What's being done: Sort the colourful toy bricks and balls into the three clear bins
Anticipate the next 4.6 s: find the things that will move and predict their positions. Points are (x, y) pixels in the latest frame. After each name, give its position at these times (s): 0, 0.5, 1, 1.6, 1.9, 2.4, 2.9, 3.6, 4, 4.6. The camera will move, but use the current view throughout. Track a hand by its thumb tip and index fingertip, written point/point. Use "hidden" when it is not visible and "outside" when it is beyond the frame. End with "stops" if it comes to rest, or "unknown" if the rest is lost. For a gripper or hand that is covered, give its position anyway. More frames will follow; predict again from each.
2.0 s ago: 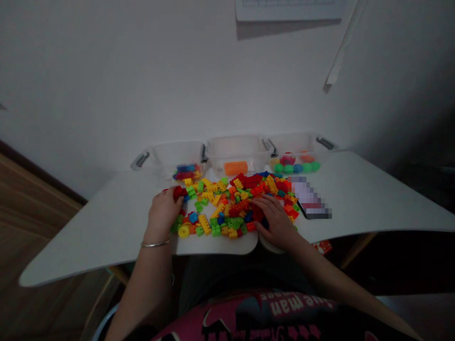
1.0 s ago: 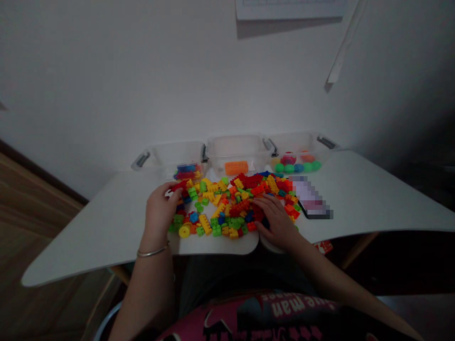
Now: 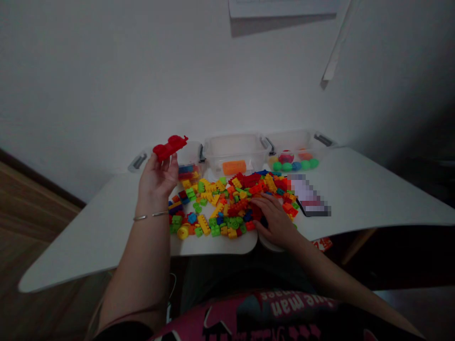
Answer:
red toy car chassis: (170, 147) (186, 159) (181, 167) stops
orange toy car chassis: (237, 207) (237, 207) (237, 207) (237, 207) (237, 207) (237, 207) (234, 205) (229, 201) (211, 189) (196, 183)
left hand: (155, 153)/(160, 151) (166, 161)/(168, 155) (178, 173)/(183, 170) (228, 227)/(228, 205) (224, 224)/(224, 203) (234, 215)/(238, 202) (238, 208)/(246, 197) (226, 206)/(233, 194) (209, 193)/(209, 176) (198, 187)/(194, 180)

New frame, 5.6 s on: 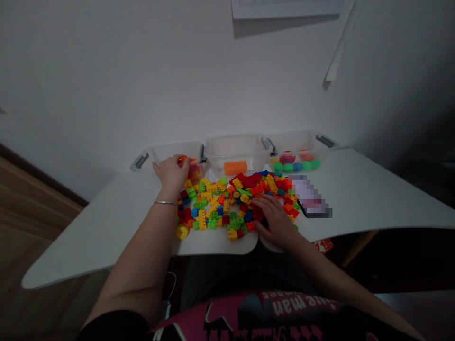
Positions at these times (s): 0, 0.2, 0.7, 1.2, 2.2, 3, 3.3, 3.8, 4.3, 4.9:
orange toy car chassis: (186, 160) (193, 163) (187, 169) (187, 169) (187, 169) (187, 169) hidden hidden hidden hidden
red toy car chassis: hidden hidden (259, 209) (258, 208) (253, 209) (221, 185) (181, 159) (187, 160) stops
left hand: (187, 160)/(185, 161) (188, 161)/(188, 166) (197, 168)/(193, 158) (229, 200)/(233, 196) (245, 213)/(253, 205) (218, 190)/(217, 184) (180, 166)/(174, 161) (183, 164)/(188, 158) (197, 171)/(191, 160) (236, 188)/(237, 174)
right hand: (256, 220)/(251, 202) (256, 220)/(252, 202) (257, 220)/(253, 200) (258, 216)/(258, 213) (264, 219)/(261, 223) (259, 216)/(255, 203) (260, 216)/(254, 203) (260, 216)/(252, 209) (259, 215)/(252, 208) (261, 213)/(256, 205)

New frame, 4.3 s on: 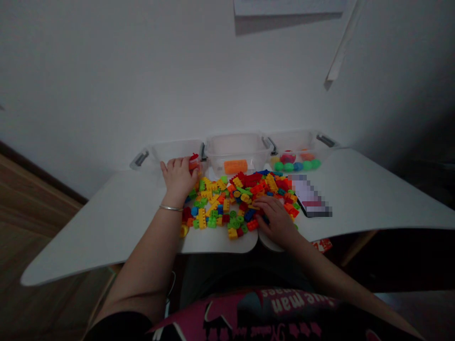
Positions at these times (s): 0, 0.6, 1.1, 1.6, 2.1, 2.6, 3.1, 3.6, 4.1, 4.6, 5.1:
red toy car chassis: (250, 179) (250, 179) (250, 179) (253, 179) (253, 178) (248, 169) (188, 146) (190, 158) (193, 160) (187, 159) (187, 159)
left hand: (197, 169)/(190, 158) (236, 187)/(238, 173) (255, 198)/(258, 195) (248, 182)/(249, 178) (246, 180)/(247, 180) (243, 176)/(246, 175) (188, 156)/(188, 150) (186, 159)/(188, 158) (188, 161)/(186, 165) (188, 160)/(185, 155) (190, 160)/(184, 152)
right hand: (259, 214)/(252, 207) (261, 212)/(256, 204) (266, 208)/(261, 207) (265, 209)/(259, 207) (265, 209)/(258, 206) (264, 210)/(257, 205) (264, 210)/(257, 204) (265, 211)/(257, 204) (264, 211)/(258, 204) (277, 189)/(278, 185) (275, 188)/(275, 188)

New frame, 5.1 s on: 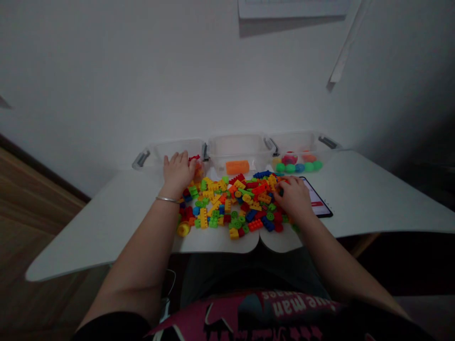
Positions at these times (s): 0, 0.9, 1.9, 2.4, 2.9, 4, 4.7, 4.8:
yellow toy car chassis: (250, 202) (246, 199) (180, 152) (180, 157) hidden (182, 166) stops
left hand: (193, 160)/(186, 152) (239, 200)/(241, 183) (174, 159)/(168, 149) (177, 157)/(185, 152) (189, 162)/(187, 161) (234, 215)/(235, 201) (229, 214)/(228, 200) (229, 214)/(227, 200)
right hand: (276, 189)/(277, 188) (258, 209)/(255, 208) (260, 215)/(254, 208) (260, 213)/(254, 205) (260, 213)/(255, 205) (259, 214)/(254, 205) (249, 198)/(245, 193) (249, 197)/(245, 194)

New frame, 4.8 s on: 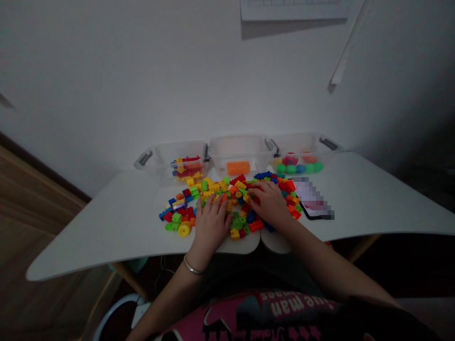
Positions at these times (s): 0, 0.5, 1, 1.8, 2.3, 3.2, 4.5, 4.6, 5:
small yellow brick: (252, 187) (252, 189) (296, 150) (282, 172) stops
red-orange brick: hidden hidden (259, 192) (259, 192) (259, 192) (260, 191) (261, 169) stops
right hand: (250, 198)/(247, 195) (254, 190)/(255, 190) (295, 150)/(299, 153) (292, 152)/(290, 154) (294, 152)/(290, 151) (269, 189)/(261, 183) (268, 159)/(257, 154) (267, 161)/(257, 153) (274, 153)/(268, 148)

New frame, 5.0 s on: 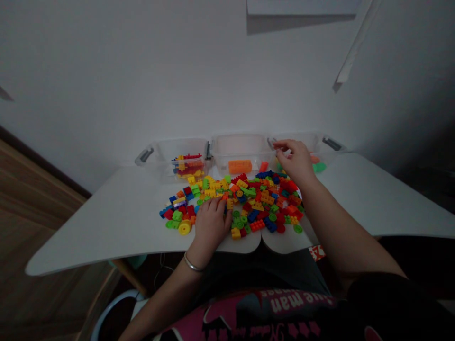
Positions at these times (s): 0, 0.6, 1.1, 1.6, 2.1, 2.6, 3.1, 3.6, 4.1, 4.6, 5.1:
blue toy car chassis: (267, 175) (267, 175) (265, 176) (266, 171) (252, 194) (248, 195) (245, 199) (237, 189) (187, 144) (199, 162) (197, 165)
left hand: (229, 210)/(227, 201) (230, 210)/(227, 201) (230, 210)/(227, 201) (230, 210)/(227, 201) (230, 210)/(228, 201) (230, 209)/(228, 198) (236, 203)/(236, 189) (232, 191)/(234, 180) (186, 148)/(188, 140) (196, 158)/(195, 159) (192, 157)/(193, 150)
right hand: (278, 151)/(272, 146) (273, 174)/(273, 171) (271, 175)/(270, 173) (271, 172)/(271, 170) (262, 199)/(261, 198) (254, 201)/(252, 203) (254, 207)/(252, 211) (260, 204)/(258, 204) (260, 206)/(261, 202) (263, 202)/(261, 203) (264, 203)/(262, 203)

